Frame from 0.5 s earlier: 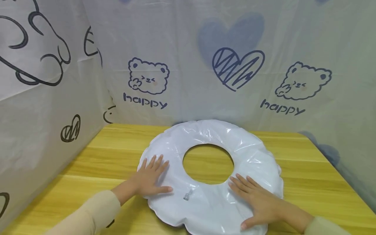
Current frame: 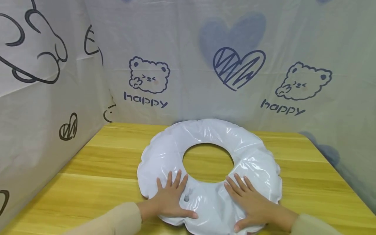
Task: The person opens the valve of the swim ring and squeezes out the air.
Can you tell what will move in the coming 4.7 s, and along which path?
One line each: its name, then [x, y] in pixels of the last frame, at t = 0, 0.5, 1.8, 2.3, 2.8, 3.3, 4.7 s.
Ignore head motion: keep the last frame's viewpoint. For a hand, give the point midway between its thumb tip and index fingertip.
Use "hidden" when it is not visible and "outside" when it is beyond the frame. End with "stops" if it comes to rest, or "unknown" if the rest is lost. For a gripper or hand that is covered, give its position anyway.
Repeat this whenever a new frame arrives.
right hand: [226, 200] [222, 199] [213, 193] [240, 156] [230, 168] [229, 167] [202, 199]

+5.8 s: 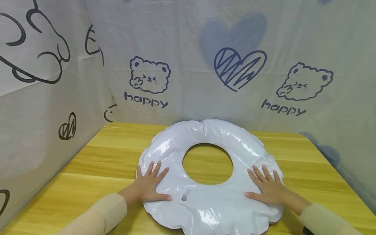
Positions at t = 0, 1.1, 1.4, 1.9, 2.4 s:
left hand: [170, 178] [168, 161] [166, 162] [173, 169] [187, 188]
right hand: [243, 177] [254, 154] [249, 144] [220, 176] [232, 183]

